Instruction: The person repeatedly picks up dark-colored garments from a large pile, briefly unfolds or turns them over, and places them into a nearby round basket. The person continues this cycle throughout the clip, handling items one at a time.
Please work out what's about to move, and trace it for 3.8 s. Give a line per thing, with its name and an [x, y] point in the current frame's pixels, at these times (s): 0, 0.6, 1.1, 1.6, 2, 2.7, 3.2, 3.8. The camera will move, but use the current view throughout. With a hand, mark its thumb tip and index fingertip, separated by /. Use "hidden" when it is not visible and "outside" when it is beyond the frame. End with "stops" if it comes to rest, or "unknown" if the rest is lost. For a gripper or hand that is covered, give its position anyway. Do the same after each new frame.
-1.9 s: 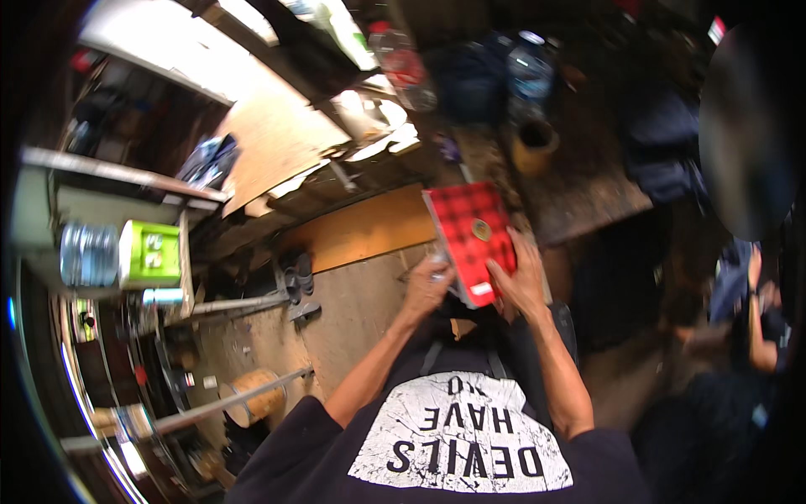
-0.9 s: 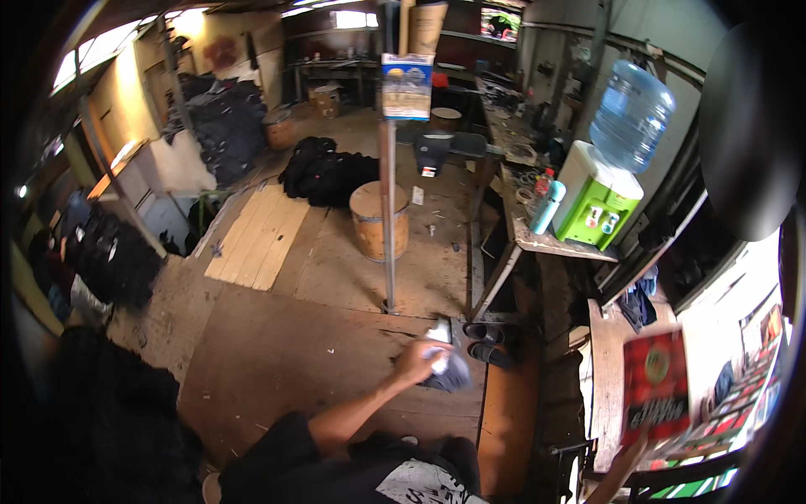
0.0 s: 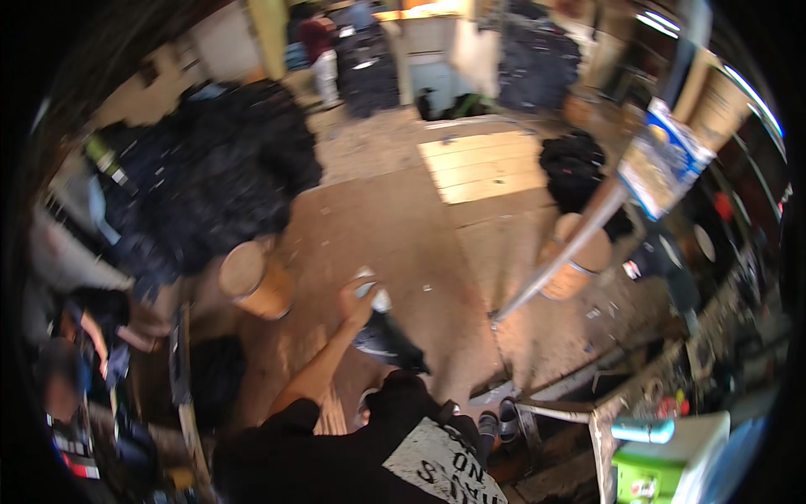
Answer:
dark gray denim garment with white pocket lining: [383, 331] [310, 252] [285, 164] [255, 138] [252, 134] [179, 156] [187, 174] [186, 174]
left hand: [380, 284]/[378, 278] [343, 240]/[349, 233] [279, 183]/[264, 154] [255, 163]/[244, 159] [253, 149]/[248, 154] [197, 183]/[196, 190] [253, 217]/[257, 226] [243, 206]/[248, 215]

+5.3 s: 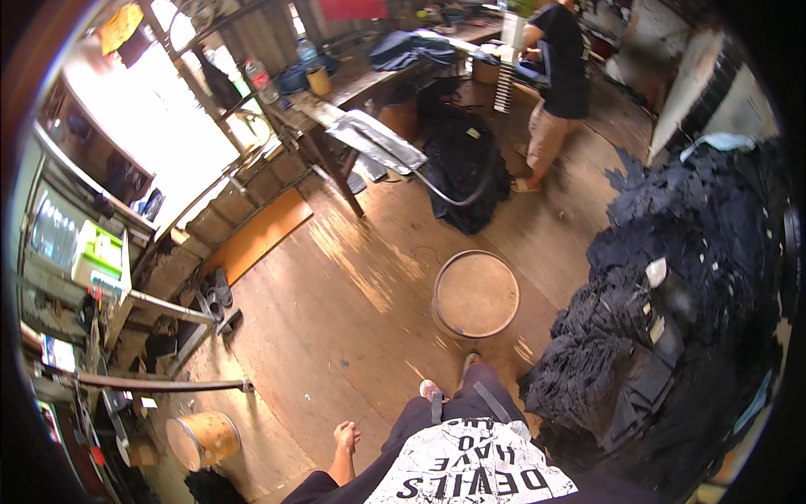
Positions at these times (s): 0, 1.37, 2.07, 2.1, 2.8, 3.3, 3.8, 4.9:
navy denim shorts: hidden hidden [744, 241] [744, 241] [744, 241] [744, 241] [761, 246] [716, 182]
left hand: [354, 422]/[350, 421] [315, 210]/[315, 208] [495, 338]/[501, 335] [498, 332]/[505, 328] [515, 252]/[508, 250] [560, 196]/[555, 196] [588, 179]/[586, 182] [712, 160]/[714, 173]
right hand: [526, 447]/[528, 444] [410, 383]/[409, 390] [468, 441]/[468, 443] [484, 434]/[485, 437] [713, 256]/[722, 261] [740, 200]/[760, 214] [781, 230]/[785, 240] [709, 147]/[718, 146]

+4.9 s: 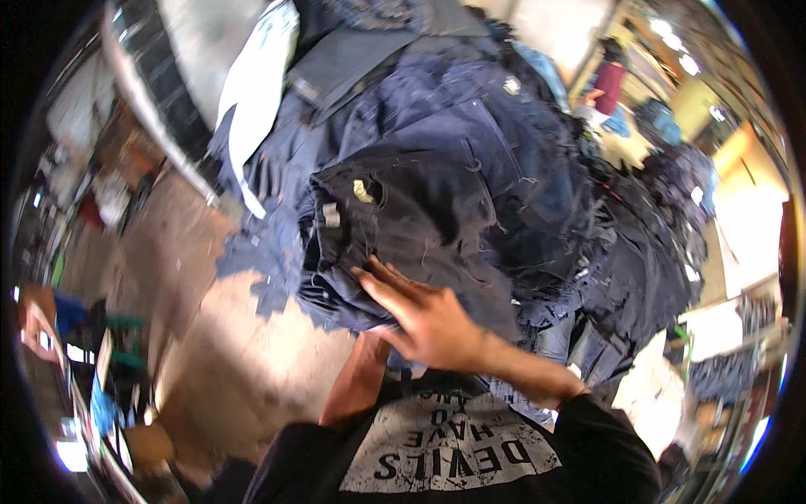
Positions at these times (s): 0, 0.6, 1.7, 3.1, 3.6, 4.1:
navy denim shorts: [403, 239] [376, 375] [355, 480] outside outside outside
dark navy shorts with white lettering: hidden [436, 303] [418, 451] outside outside outside
left hand: [353, 243]/[364, 223] [354, 382]/[340, 350] [351, 486]/[336, 460] outside outside outside
right hand: [383, 328]/[369, 270] [431, 267]/[419, 262] [399, 443]/[381, 422] outside outside outside

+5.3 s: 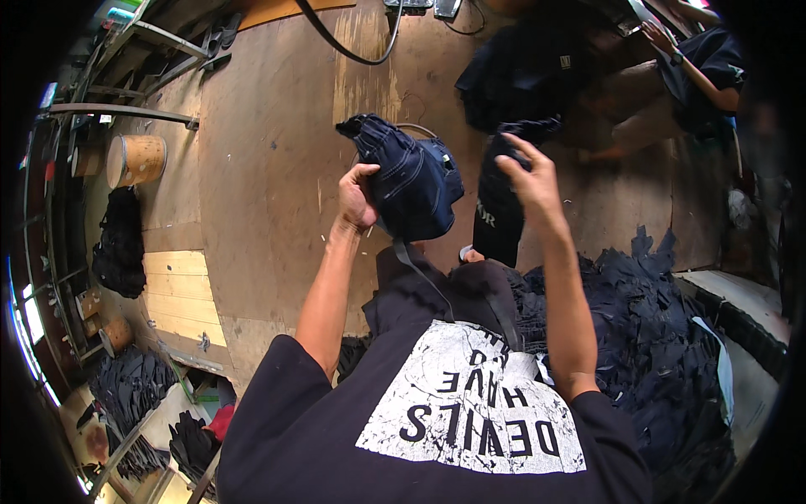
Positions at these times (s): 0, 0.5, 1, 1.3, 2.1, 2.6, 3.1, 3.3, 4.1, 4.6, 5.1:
dark navy shorts with white lettering: [504, 195] [454, 175] [504, 205] [490, 215] [543, 219] [463, 176] [444, 211] [419, 232] hidden hidden hidden
left hand: [378, 168]/[399, 161] [467, 205]/[452, 165] [457, 165]/[455, 128] [453, 167]/[457, 152] [424, 172]/[435, 147] [470, 208]/[464, 161] [450, 215]/[440, 203] [409, 224]/[397, 218] [568, 159]/[579, 141] unknown
right hand: [499, 160]/[501, 137] [489, 167]/[491, 151] [532, 209]/[525, 156] [543, 212]/[537, 173] [534, 188]/[543, 178] [491, 203]/[483, 166] [469, 222]/[470, 186] [451, 240]/[444, 211] [535, 290]/[541, 284] [602, 366]/[604, 365] [628, 415]/[629, 416]

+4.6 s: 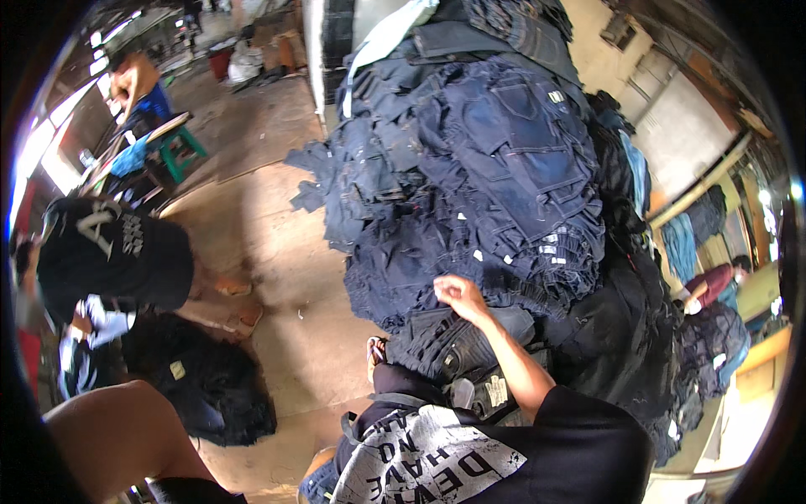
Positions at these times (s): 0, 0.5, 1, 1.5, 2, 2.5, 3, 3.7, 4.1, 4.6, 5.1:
bunch of faded navy elastic-waist shorts: [523, 139] [523, 139] [523, 139] [523, 139] [551, 124] [542, 123] [529, 132] [510, 134] [502, 137] [489, 101] [492, 84]
left hand: [74, 350]/[59, 325] [287, 212]/[283, 199] [331, 24]/[343, 16] [359, 186]/[367, 173] [387, 198]/[393, 191] [495, 120]/[495, 102] [495, 121]/[501, 119] [497, 133]/[501, 116] [489, 127]/[493, 113] [456, 89]/[451, 100] [461, 83]/[473, 84]
right hand: [437, 292]/[435, 283] [484, 211]/[485, 204] [468, 220]/[474, 216] [484, 106]/[505, 84] [573, 90]/[579, 92] [580, 95]/[586, 97] [504, 128]/[515, 106] [526, 114]/[544, 106] [542, 131]/[552, 121] [585, 30]/[592, 27] [455, 89]/[478, 73]

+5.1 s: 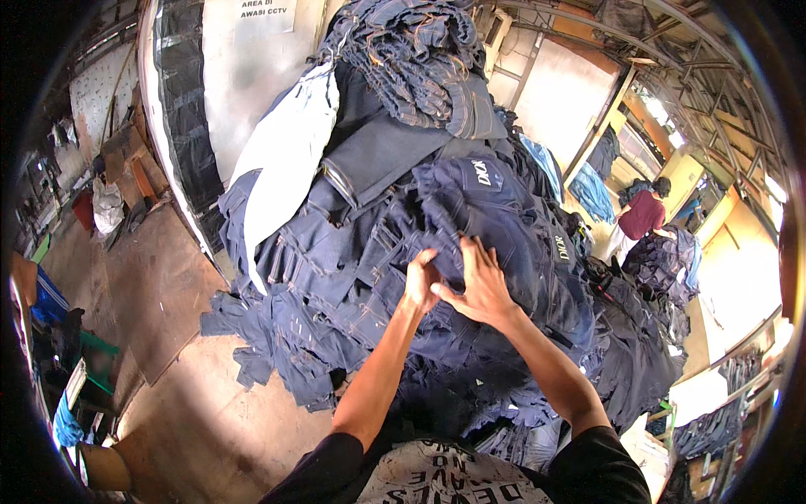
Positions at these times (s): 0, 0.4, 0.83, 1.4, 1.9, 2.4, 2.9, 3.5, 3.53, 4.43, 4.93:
bunch of faded navy elastic-waist shorts: [485, 239] [500, 238] [420, 372] outside outside outside outside outside outside hidden hidden
left hand: [437, 247]/[448, 237] [417, 245]/[385, 223] [295, 386]/[287, 360] outside outside outside outside outside outside outside outside
right hand: [446, 274]/[468, 234] [537, 222]/[546, 186] [529, 363]/[491, 289] [423, 480]/[380, 473] outside outside outside outside outside [511, 288]/[513, 276] [501, 326]/[500, 308]

